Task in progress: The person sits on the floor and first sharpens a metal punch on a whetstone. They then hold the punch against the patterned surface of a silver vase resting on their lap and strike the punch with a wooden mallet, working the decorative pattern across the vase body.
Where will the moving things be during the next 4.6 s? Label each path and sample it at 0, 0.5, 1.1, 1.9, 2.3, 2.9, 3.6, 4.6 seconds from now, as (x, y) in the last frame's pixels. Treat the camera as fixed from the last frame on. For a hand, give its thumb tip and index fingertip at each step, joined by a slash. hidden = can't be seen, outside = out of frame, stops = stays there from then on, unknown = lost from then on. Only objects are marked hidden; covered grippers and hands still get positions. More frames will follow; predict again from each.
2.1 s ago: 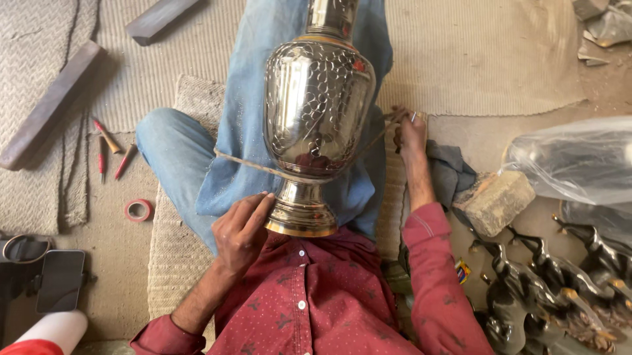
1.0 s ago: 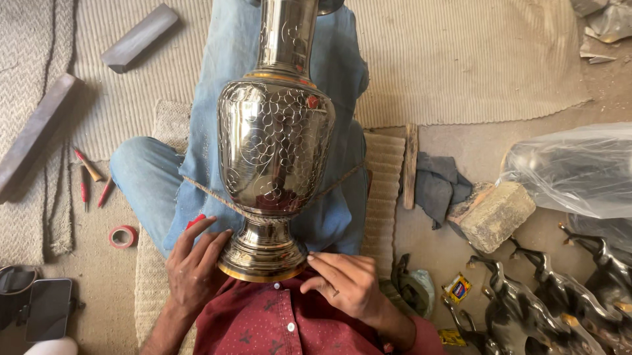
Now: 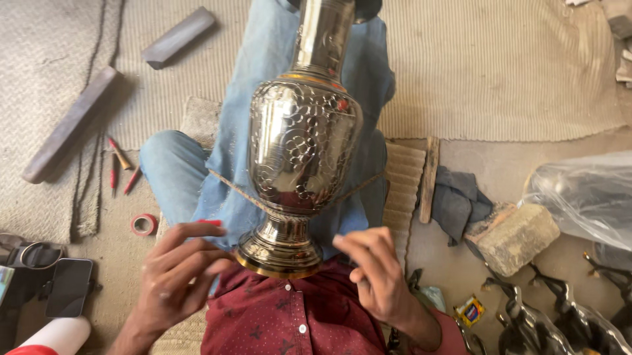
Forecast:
metal punch with red band: (208, 224) (290, 251) (253, 124) (260, 129) (272, 136) (277, 147) (301, 146) (332, 143)
flat dark wooden mallet: hidden hidden hidden (444, 200) (491, 115) (399, 23) (349, 72) (548, 113)
left hand: (241, 267)/(241, 246) (294, 265)/(298, 241) (266, 137)/(250, 100) (280, 144)/(254, 108) (292, 148)/(257, 112) (300, 158)/(250, 126) (314, 151)/(284, 121) (334, 163)/(350, 103)
right hand: (342, 272)/(339, 244) (311, 275)/(301, 288) (380, 237)/(378, 204) (446, 198)/(457, 181) (438, 201)/(454, 138) (414, 139)/(420, 24) (459, 94)/(370, 5) (487, 218)/(547, 143)

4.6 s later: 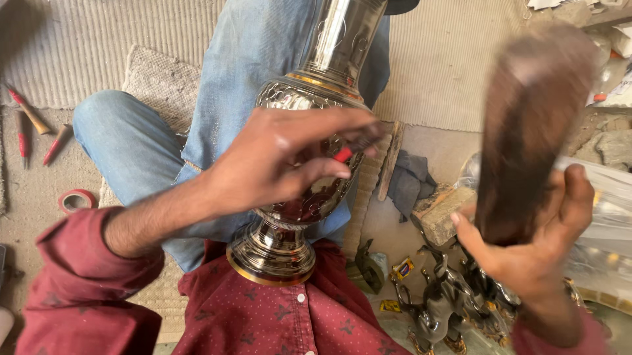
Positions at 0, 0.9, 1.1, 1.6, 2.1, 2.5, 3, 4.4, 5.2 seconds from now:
metal punch with red band: (346, 153) (359, 220) (356, 208) (313, 178) (252, 152) (288, 154) (317, 202) (289, 165) (369, 150)
flat dark wooden mallet: (528, 138) (473, 270) (471, 237) (415, 146) (424, 78) (380, 100) (475, 191) (396, 140) (463, 141)
left hand: (343, 171)/(373, 116) (341, 224)/(397, 229) (331, 206)/(390, 202) (313, 185)/(321, 157) (267, 159)/(240, 127) (295, 165)/(288, 125) (307, 207)/(337, 187) (305, 178)/(286, 144) (366, 162)/(391, 122)
right hand: (456, 217)/(524, 167) (425, 252)/(457, 247) (425, 234)/(463, 220) (449, 196)/(462, 140) (429, 132)/(435, 110) (435, 172)/(414, 97) (421, 230)/(441, 202) (432, 185)/(437, 145) (488, 185)/(501, 124)

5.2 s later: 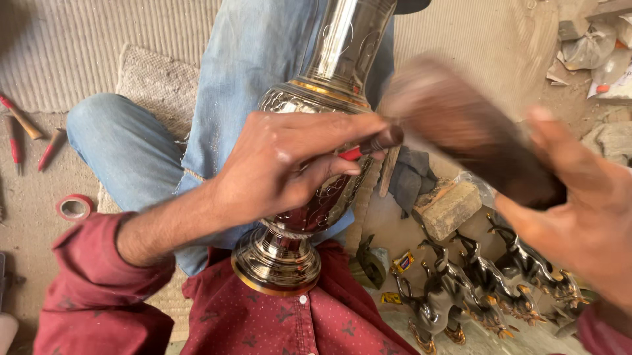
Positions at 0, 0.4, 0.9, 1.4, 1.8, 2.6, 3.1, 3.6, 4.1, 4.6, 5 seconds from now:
metal punch with red band: (357, 151) (400, 154) (428, 93) outside outside (517, 9) (481, 62) (511, 39) outside (466, 18) (471, 25)
flat dark wooden mallet: (472, 136) (544, 186) (576, 205) (518, 39) outside outside (574, 178) (612, 153) (545, 54) outside outside
left hand: (354, 165)/(384, 116) (383, 168)/(450, 132) (409, 109)/(486, 98) outside outside (494, 29)/outside (464, 73)/(528, 66) (487, 47)/(556, 43) outside (469, 26)/outside (476, 36)/(470, 2)
right hand: (500, 188)/(521, 116) (481, 210)/(547, 175) (491, 178)/(588, 175) (499, 94)/(574, 16) outside (538, 117)/(617, 62) (481, 146)/(520, 132) (511, 131)/(575, 121) (528, 93)/(616, 36) (595, 43)/outside (612, 41)/outside

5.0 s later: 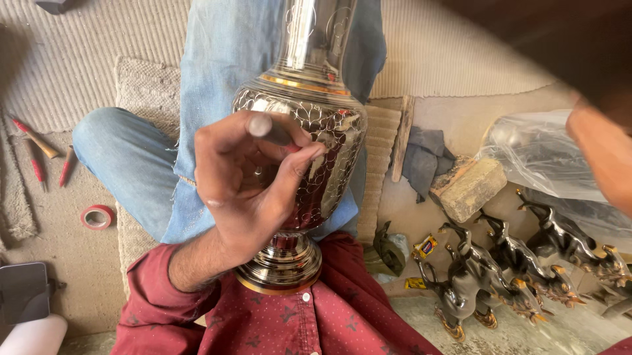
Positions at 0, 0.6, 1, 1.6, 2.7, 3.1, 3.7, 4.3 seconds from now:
engraved silver vase: (298, 156) (298, 156) (298, 156) (298, 156) (298, 156) (302, 146) (299, 169) (299, 169)
metal punch with red band: (285, 144) (433, 141) (443, 181) (450, 194) (394, 201) (329, 265) (326, 270) (330, 287)
flat dark wooden mallet: (553, 44) (529, 107) (567, 186) (543, 227) (491, 213) (436, 284) (486, 319) (469, 308)
left hand: (307, 147)/(263, 127) (423, 152)/(460, 105) (418, 189)/(483, 160) (431, 210)/(492, 185) (390, 215)/(430, 197) (327, 273)/(339, 241) (322, 272)/(343, 256) (314, 294)/(369, 295)
right hand: (511, 124)/(526, 38) (557, 155)/(575, 115) (495, 202)/(556, 176) (468, 218)/(553, 210) (427, 234)/(477, 210) (346, 275)/(392, 244) (455, 300)/(556, 312) (394, 279)/(434, 270)

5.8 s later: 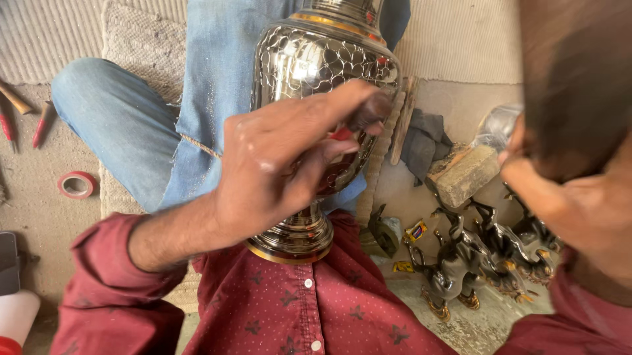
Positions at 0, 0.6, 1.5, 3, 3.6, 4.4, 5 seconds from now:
metal punch with red band: (350, 128) (335, 122) (372, 204) (302, 99) (356, 141) (369, 163) (328, 82)
flat dark wooden mallet: (575, 89) (531, 79) (544, 293) (551, 17) (588, 243) (567, 289) (564, 58)
left hand: (337, 133)/(367, 81) (348, 143)/(340, 80) (346, 213)/(426, 226) (316, 106)/(307, 41) (344, 163)/(417, 121) (336, 174)/(423, 191) (317, 100)/(362, 32)
right hand: (510, 155)/(540, 105) (531, 170)/(540, 76) (439, 224)/(465, 226) (515, 100)/(508, 41) (518, 200)/outside (474, 216)/(542, 231) (485, 141)/(517, 94)

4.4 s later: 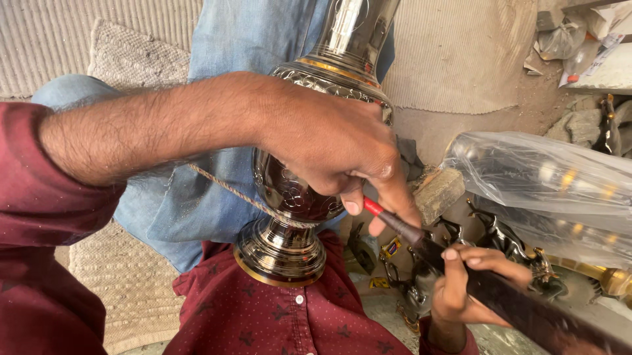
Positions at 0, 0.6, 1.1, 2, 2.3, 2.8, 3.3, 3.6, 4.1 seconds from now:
metal punch with red band: (381, 212) (355, 150) (313, 134) (332, 108) (297, 105) (279, 130) (261, 106) (311, 110) (391, 105)
flat dark wooden mallet: (528, 311) (523, 132) (418, 94) (477, 72) (411, 16) (344, 46) outside (374, 36) (506, 108)
left hand: (353, 219)/(426, 237) (342, 160)/(388, 120) (326, 139)/(307, 88) (334, 126)/(353, 65) (307, 118)/(291, 68) (301, 133)/(251, 110) (298, 113)/(229, 85) (322, 119)/(294, 89) (383, 130)/(427, 74)
right hand: (454, 247)/(508, 262) (464, 188)/(489, 155) (489, 122)/(461, 35) (504, 135)/(539, 68) (492, 84)/(465, 4) (493, 52)/outside (464, 28)/outside (524, 40)/outside (508, 157)/(571, 93)

